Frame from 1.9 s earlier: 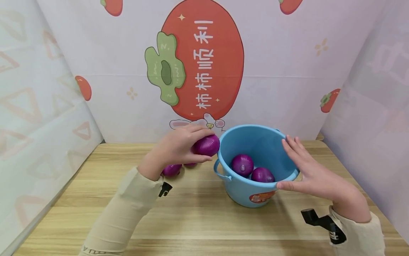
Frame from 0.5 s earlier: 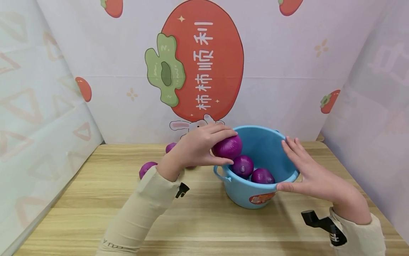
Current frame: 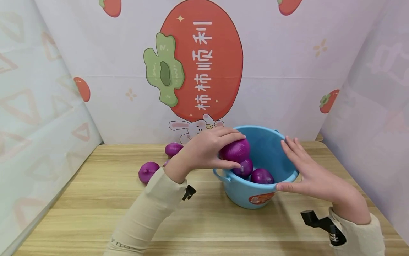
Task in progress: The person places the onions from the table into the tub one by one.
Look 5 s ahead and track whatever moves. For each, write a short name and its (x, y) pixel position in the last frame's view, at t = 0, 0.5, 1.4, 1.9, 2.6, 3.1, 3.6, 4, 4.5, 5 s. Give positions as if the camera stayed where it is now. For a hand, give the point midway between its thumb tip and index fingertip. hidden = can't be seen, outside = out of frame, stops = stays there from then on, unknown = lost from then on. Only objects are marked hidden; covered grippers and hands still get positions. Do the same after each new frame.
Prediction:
purple onion: (236, 151) (238, 155) (235, 167) stops
left hand: (243, 155) (245, 158) (243, 156) (240, 157) (234, 161) (224, 161) (213, 159) (204, 156) (186, 148) (178, 148)

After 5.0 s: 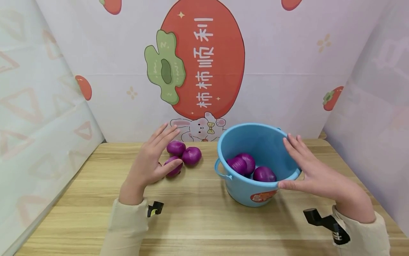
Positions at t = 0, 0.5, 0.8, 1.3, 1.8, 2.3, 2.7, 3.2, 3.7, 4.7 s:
left hand: (179, 146) (171, 146) (168, 147) (166, 150) (163, 154) unknown

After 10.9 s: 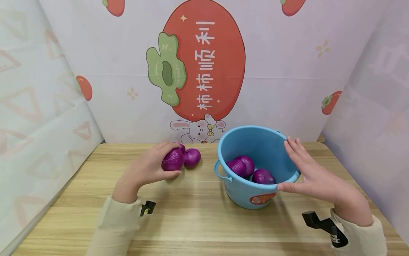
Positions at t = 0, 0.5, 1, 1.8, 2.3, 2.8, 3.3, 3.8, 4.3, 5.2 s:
purple onion: (173, 161) (175, 158) (178, 156) (181, 154) (185, 155) (190, 156) (196, 156) (201, 156) (209, 154) (229, 157)
left hand: (181, 161) (184, 160) (186, 156) (191, 155) (194, 156) (201, 157) (207, 157) (212, 157) (220, 156) (240, 159)

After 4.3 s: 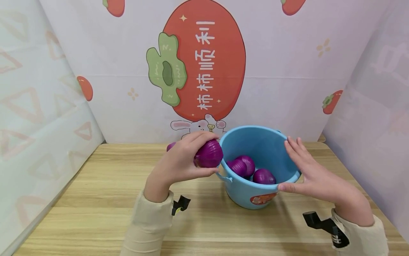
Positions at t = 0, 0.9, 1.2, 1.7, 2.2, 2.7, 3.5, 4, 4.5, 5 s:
purple onion: (209, 154) (229, 157) (236, 159) (245, 161) (248, 162) (265, 179) stops
left hand: (220, 156) (240, 159) (246, 161) (256, 164) (259, 166) (257, 166) (254, 161) (244, 153) (236, 145) (222, 136)

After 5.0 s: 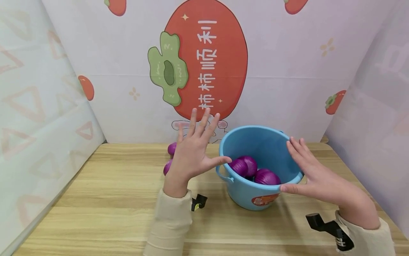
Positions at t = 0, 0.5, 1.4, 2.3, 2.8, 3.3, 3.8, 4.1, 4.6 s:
left hand: (224, 135) (212, 135) (196, 138) (186, 146) (185, 152) (182, 158) (180, 162) (180, 164) (181, 165)

